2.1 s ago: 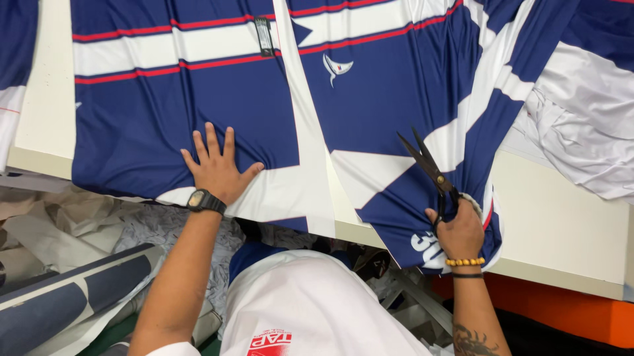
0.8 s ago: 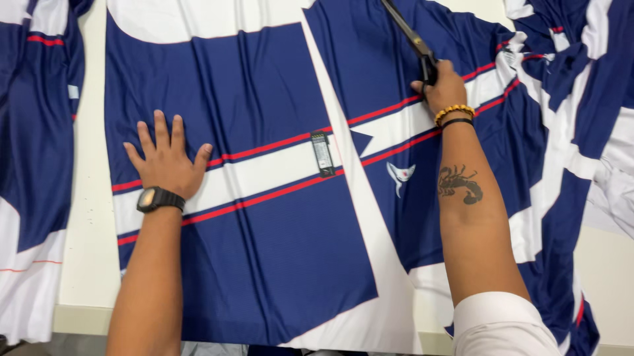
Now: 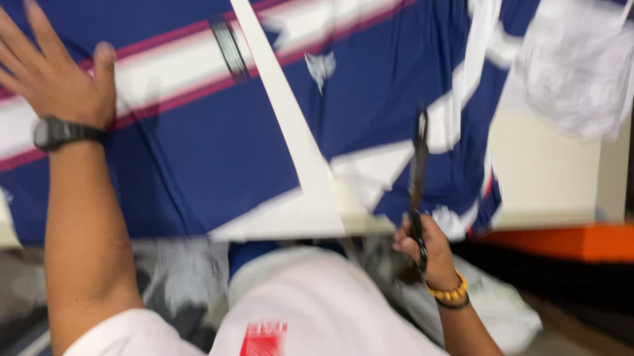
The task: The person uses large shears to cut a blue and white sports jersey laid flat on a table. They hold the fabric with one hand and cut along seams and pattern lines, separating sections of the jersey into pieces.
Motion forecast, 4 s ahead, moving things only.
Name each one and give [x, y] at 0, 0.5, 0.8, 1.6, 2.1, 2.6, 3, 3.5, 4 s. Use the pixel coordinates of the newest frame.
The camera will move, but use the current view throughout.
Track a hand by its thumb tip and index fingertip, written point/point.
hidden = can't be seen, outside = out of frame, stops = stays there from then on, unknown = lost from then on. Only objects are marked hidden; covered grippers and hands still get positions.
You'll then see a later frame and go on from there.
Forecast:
large black-handled shears: [416, 193] [396, 282] [441, 281] [365, 246] [350, 222] [348, 218] [348, 218] [347, 220] [337, 208]
blue and white jersey fabric with tail logo and number: [396, 84] [396, 84] [418, 154] [399, 157] stops
left hand: [124, 75]/[56, 34] [336, 226]/[319, 197] [405, 264]/[403, 229] [310, 218]/[281, 180] [309, 214]/[279, 180] [309, 212]/[278, 179] [309, 211]/[278, 179] [308, 213]/[279, 176] [311, 219]/[280, 181]
right hand: [403, 252]/[405, 235] [419, 329]/[407, 314] [456, 344]/[431, 311] [379, 288]/[377, 284] [360, 256]/[359, 256] [358, 253]/[359, 254] [354, 253]/[360, 257] [350, 255]/[358, 260] [345, 240]/[350, 248]

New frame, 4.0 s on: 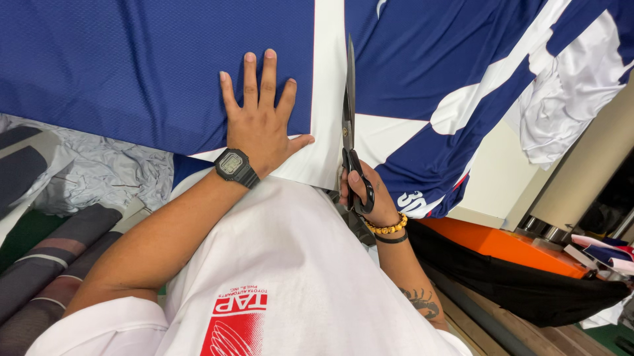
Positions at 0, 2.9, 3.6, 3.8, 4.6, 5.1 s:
large black-handled shears: [349, 133] [342, 95] [342, 72] [344, 54] [348, 42] [346, 23]
left hand: [312, 137]/[292, 78] [298, 20]/outside [299, 21]/outside [301, 25]/outside stops
right hand: [352, 171]/[343, 180] [341, 127]/[336, 146] [342, 105]/[338, 127] [351, 88]/[341, 112] [353, 75]/[345, 100] [346, 57]/[341, 83]

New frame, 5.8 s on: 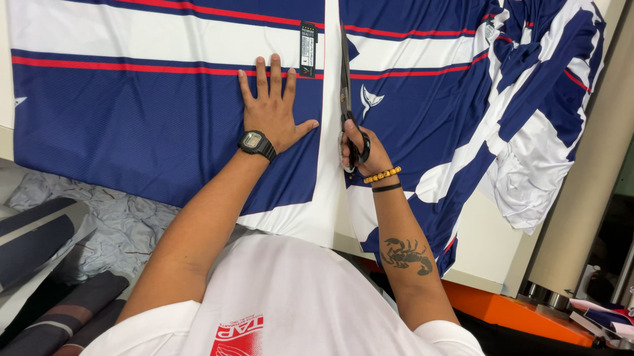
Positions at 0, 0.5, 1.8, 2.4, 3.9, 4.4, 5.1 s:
large black-handled shears: [347, 101] [348, 81] [349, 37] [349, 18] outside outside outside
right hand: [349, 120]/[345, 141] [355, 92]/[345, 119] [358, 49]/[348, 81] [358, 29]/[349, 65] outside/[352, 19] outside/[353, 6] outside

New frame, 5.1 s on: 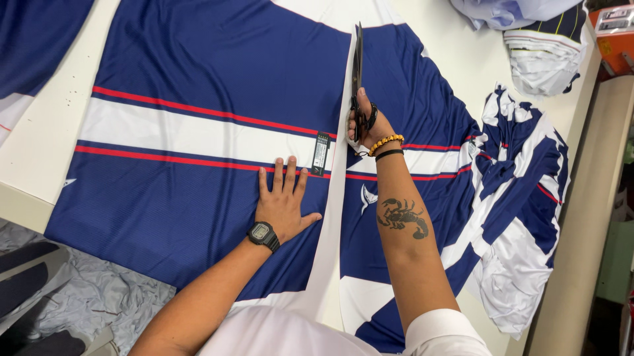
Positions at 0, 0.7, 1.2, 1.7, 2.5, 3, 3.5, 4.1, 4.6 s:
large black-handled shears: [357, 89] [361, 69] [372, 57] [388, 24] outside outside outside [311, 214] [255, 182]
blue striped jersey panel with black label: [213, 133] [213, 133] [213, 133] [213, 133] [213, 133] [213, 133] [213, 133] [213, 133] [250, 181]
left hand: [320, 216]/[303, 169] [320, 216]/[305, 168] [325, 213]/[309, 162] [325, 218]/[310, 165] [317, 223]/[302, 173] [318, 219]/[304, 169] [320, 221]/[306, 171] [103, 198]/[41, 174] [273, 275]/[259, 251]
right hand: [363, 87]/[356, 114] [365, 69]/[357, 97] [373, 49]/[366, 79] [387, 25]/[375, 60] outside/[385, 37] outside/[391, 11] outside [298, 247]/[309, 232] [254, 225]/[272, 211]

